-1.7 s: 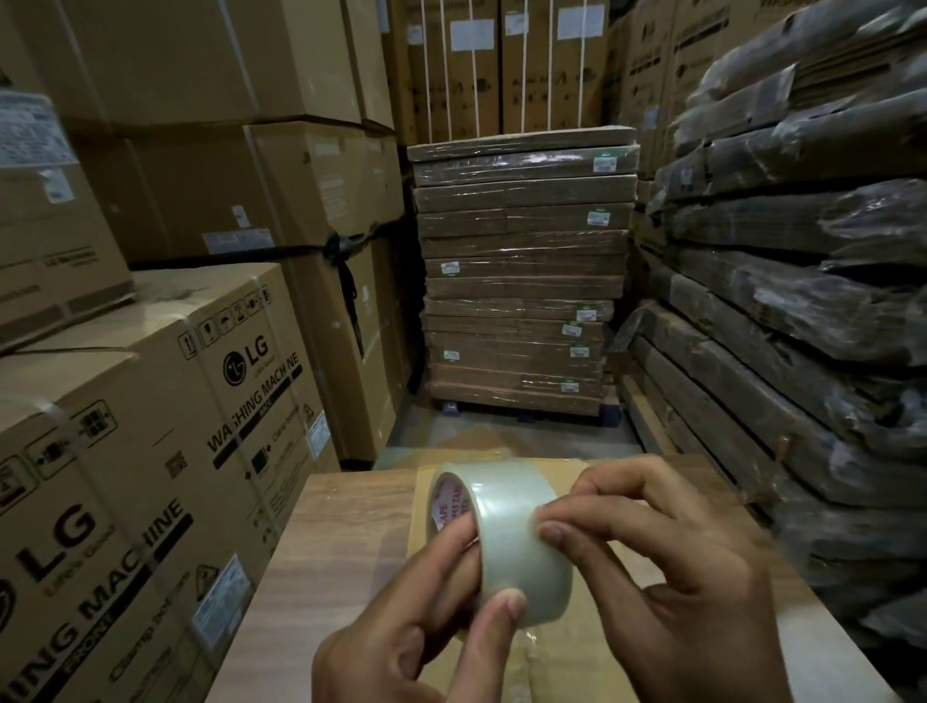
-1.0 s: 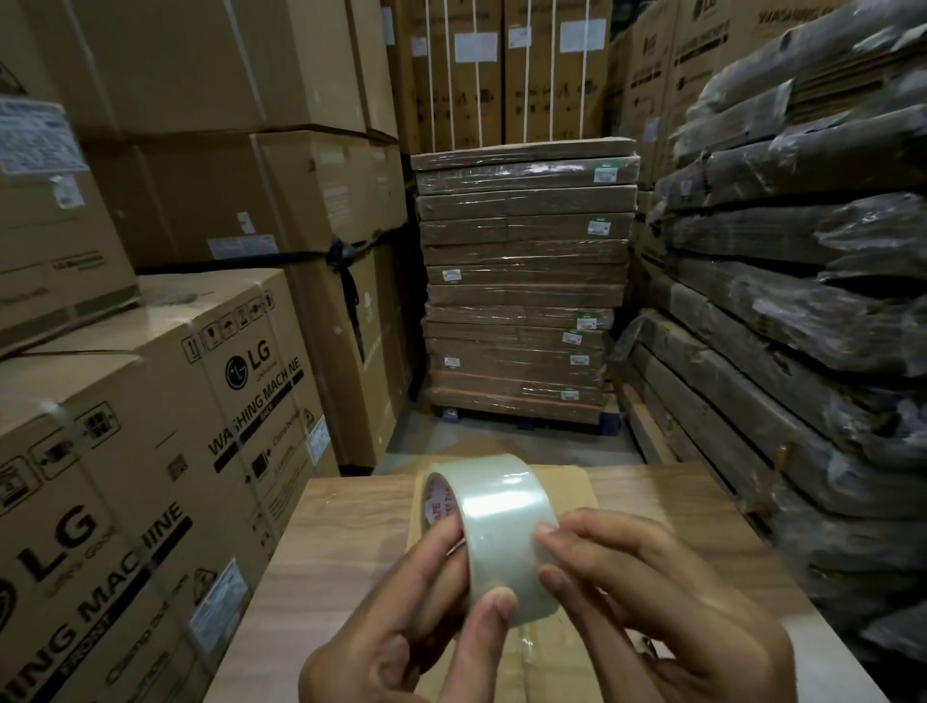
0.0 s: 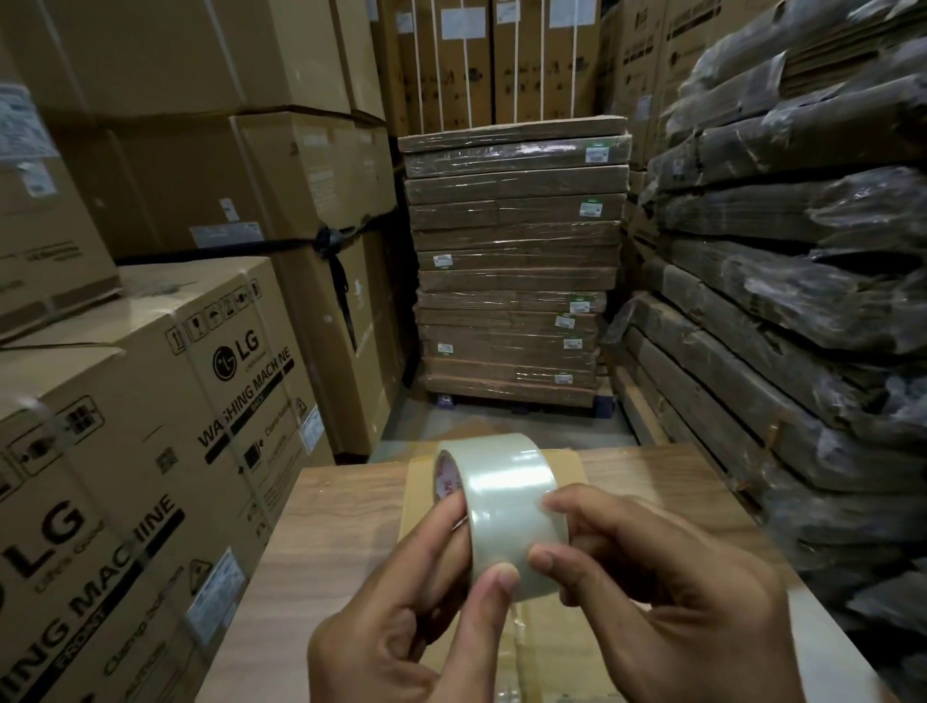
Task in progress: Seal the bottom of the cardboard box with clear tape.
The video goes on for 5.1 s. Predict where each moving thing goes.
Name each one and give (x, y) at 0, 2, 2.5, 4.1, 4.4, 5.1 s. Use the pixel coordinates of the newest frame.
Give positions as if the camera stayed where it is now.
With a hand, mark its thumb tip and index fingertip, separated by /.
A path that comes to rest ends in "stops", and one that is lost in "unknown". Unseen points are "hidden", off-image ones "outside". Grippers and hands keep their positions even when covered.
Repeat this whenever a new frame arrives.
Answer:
roll of clear tape: (501, 515) hidden (505, 512) hidden (466, 557) (511, 575)

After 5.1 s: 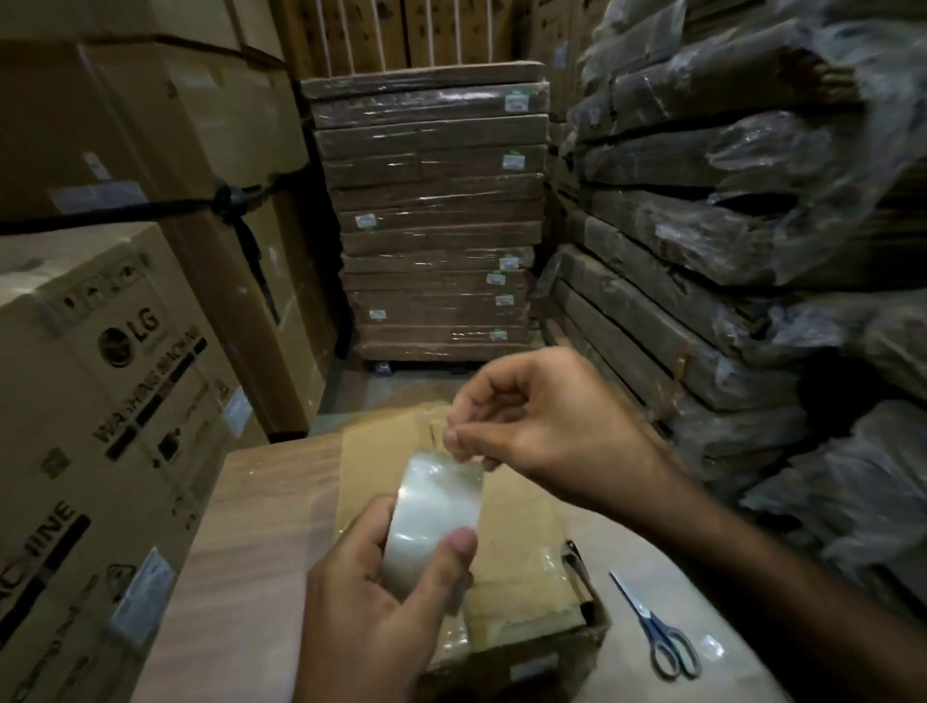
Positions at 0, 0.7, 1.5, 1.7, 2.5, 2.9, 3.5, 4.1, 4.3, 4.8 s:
roll of clear tape: (433, 522) (497, 539) (497, 539) (501, 532) (479, 546) (507, 573) (505, 523) (497, 483) (501, 454) (502, 429)
strip of clear tape: hidden hidden hidden hidden (518, 430) (528, 417) (489, 396) (494, 364) (506, 327) (505, 283)
left hand: (489, 557)/(460, 498) (537, 578)/(498, 566) (536, 564)/(496, 565) (538, 558)/(499, 559) (520, 529)/(476, 480) (553, 540)/(511, 437) (525, 528)/(464, 400) (535, 452)/(460, 349) (513, 420)/(456, 316) (529, 380)/(468, 248)
right hand: (438, 439)/(447, 434) (527, 487)/(543, 470) (523, 482)/(557, 391) (524, 476)/(558, 389) (518, 421)/(540, 337) (523, 389)/(529, 301) (481, 381)/(475, 275) (487, 336)/(472, 231) (492, 309)/(474, 206) (496, 261)/(477, 155)

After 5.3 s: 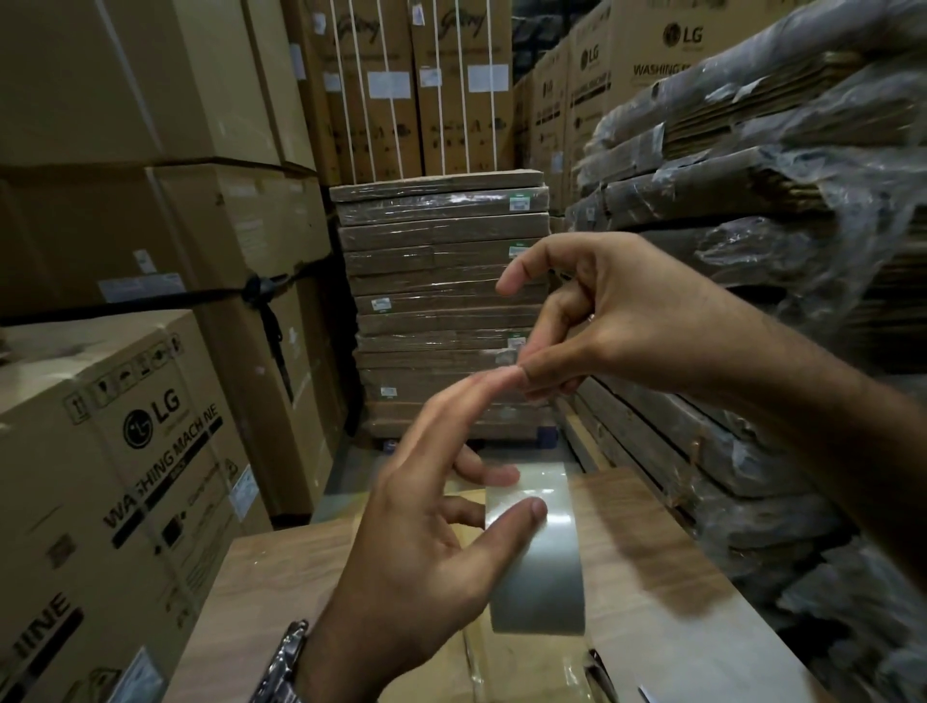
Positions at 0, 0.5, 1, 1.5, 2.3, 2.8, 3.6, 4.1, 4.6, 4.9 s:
roll of clear tape: (535, 548) (524, 537) (532, 528) (532, 537) (532, 551) (460, 492) (493, 450) (513, 455) (525, 455) (534, 451)
blue-handled scissors: (645, 694) (645, 694) (645, 694) (645, 694) (699, 604) (712, 582) (650, 386) (660, 389) (665, 388) (669, 379)
strip of clear tape: (527, 409) (526, 405) (525, 393) (521, 405) (515, 425) (439, 373) (487, 316) (504, 312) (518, 310) (526, 305)
left hand: (550, 518)/(532, 372) (555, 529)/(538, 374) (570, 543)/(541, 364) unknown
right hand: (516, 380)/(496, 294) (522, 378)/(503, 280) (528, 370)/(496, 241) unknown

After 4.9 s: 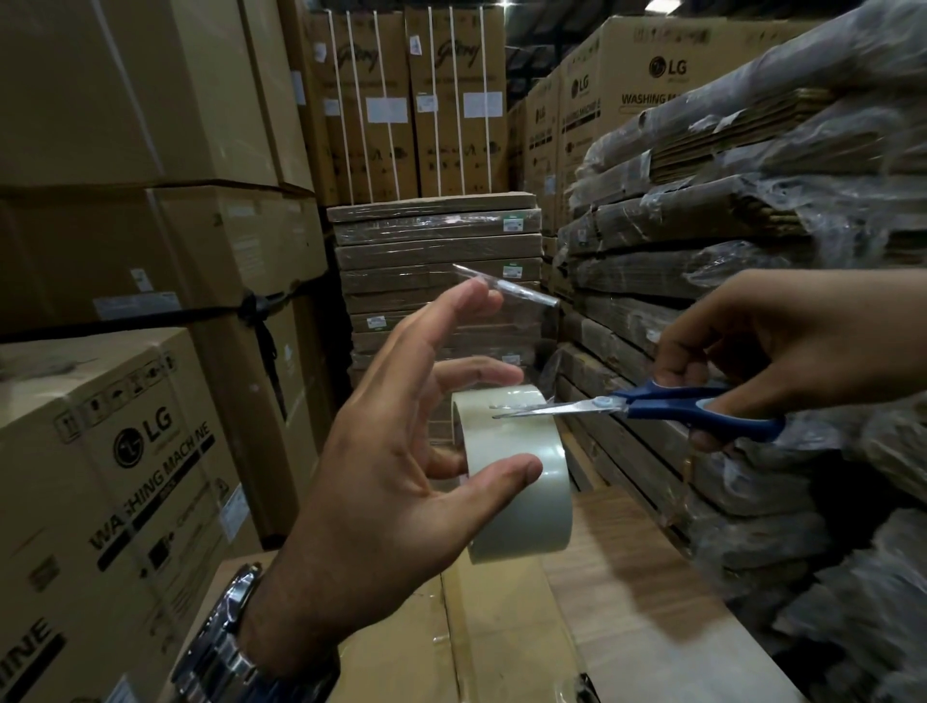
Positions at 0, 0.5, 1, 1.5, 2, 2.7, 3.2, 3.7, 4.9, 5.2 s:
roll of clear tape: (511, 473) (516, 463) (502, 464) (520, 524) (574, 583) (584, 616) (703, 696) outside hidden hidden
blue-handled scissors: (637, 404) (645, 393) (649, 395) (704, 537) outside outside outside stops
strip of clear tape: (504, 335) (504, 327) (489, 315) (484, 376) (532, 448) (556, 489) (567, 553) (579, 601) (610, 614) (603, 616)
left hand: (549, 470)/(499, 272) (551, 465)/(493, 264) (550, 459)/(477, 253) (547, 516)/(468, 322) (582, 573)/(515, 399) (597, 600)/(547, 454) (605, 613)/(564, 525) (549, 593)/(562, 560) (616, 632)/(638, 680) (635, 652)/(622, 665)
right hand: (699, 448)/(655, 424) (739, 420)/(660, 400) (760, 451)/(667, 418) (740, 575)/(765, 581) outside outside/(562, 638) outside outside/(680, 695) (598, 605)/(613, 563) (602, 597)/(598, 581)

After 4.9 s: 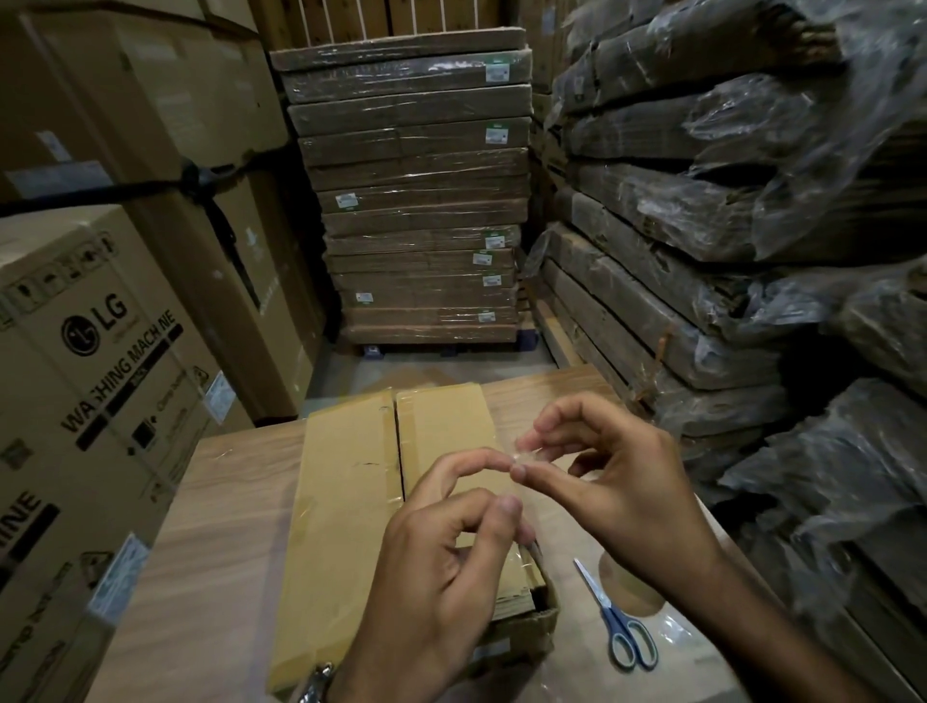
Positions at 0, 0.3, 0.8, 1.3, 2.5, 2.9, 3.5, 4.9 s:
strip of clear tape: (517, 478) (513, 480) (533, 480) (542, 529) (533, 580) (531, 569) (537, 573) (529, 573)
left hand: (515, 495)/(539, 537) (542, 512)/(523, 525) (515, 507)/(478, 472) (508, 519)/(515, 529) (499, 565)/(503, 580) (498, 568)/(499, 581) (502, 562)/(494, 570) (512, 594)/(497, 557)
right hand: (509, 469)/(529, 429) (516, 462)/(514, 447) (546, 449)/(550, 440) (568, 511)/(574, 504) (560, 582)/(561, 582) (557, 584)/(559, 584) (579, 592)/(571, 585) (539, 617)/(544, 569)

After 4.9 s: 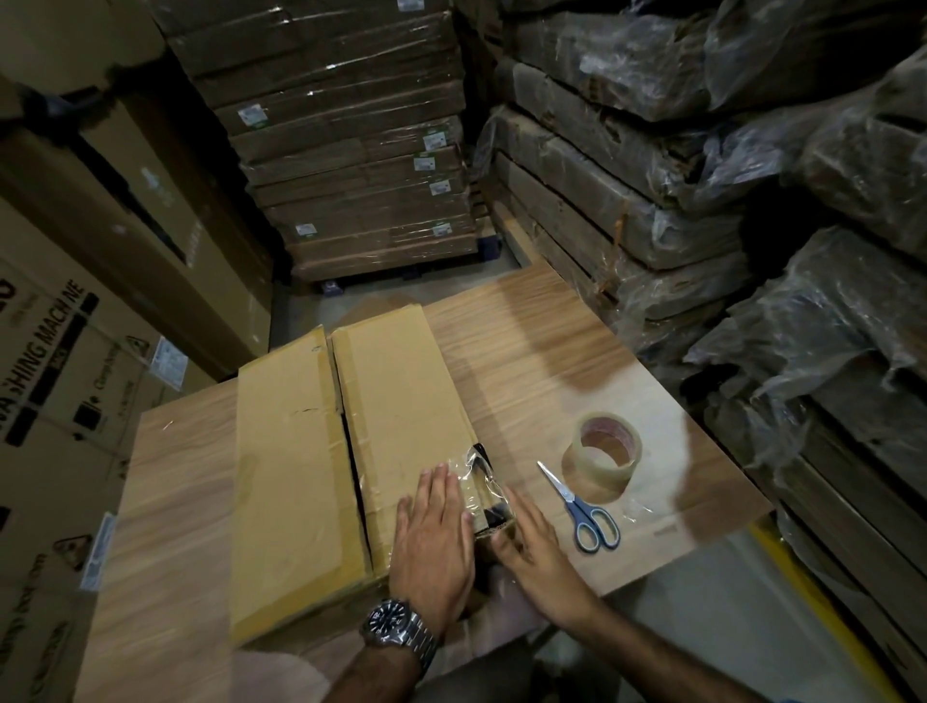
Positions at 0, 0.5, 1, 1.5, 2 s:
left hand: (465, 512)/(451, 478) (465, 513)/(455, 495) (466, 520)/(454, 495) (459, 503)/(451, 492) (458, 501)/(451, 501)
right hand: (488, 533)/(499, 482) (490, 532)/(495, 480) (484, 544)/(488, 484) (470, 535)/(490, 477) (468, 546)/(485, 485)

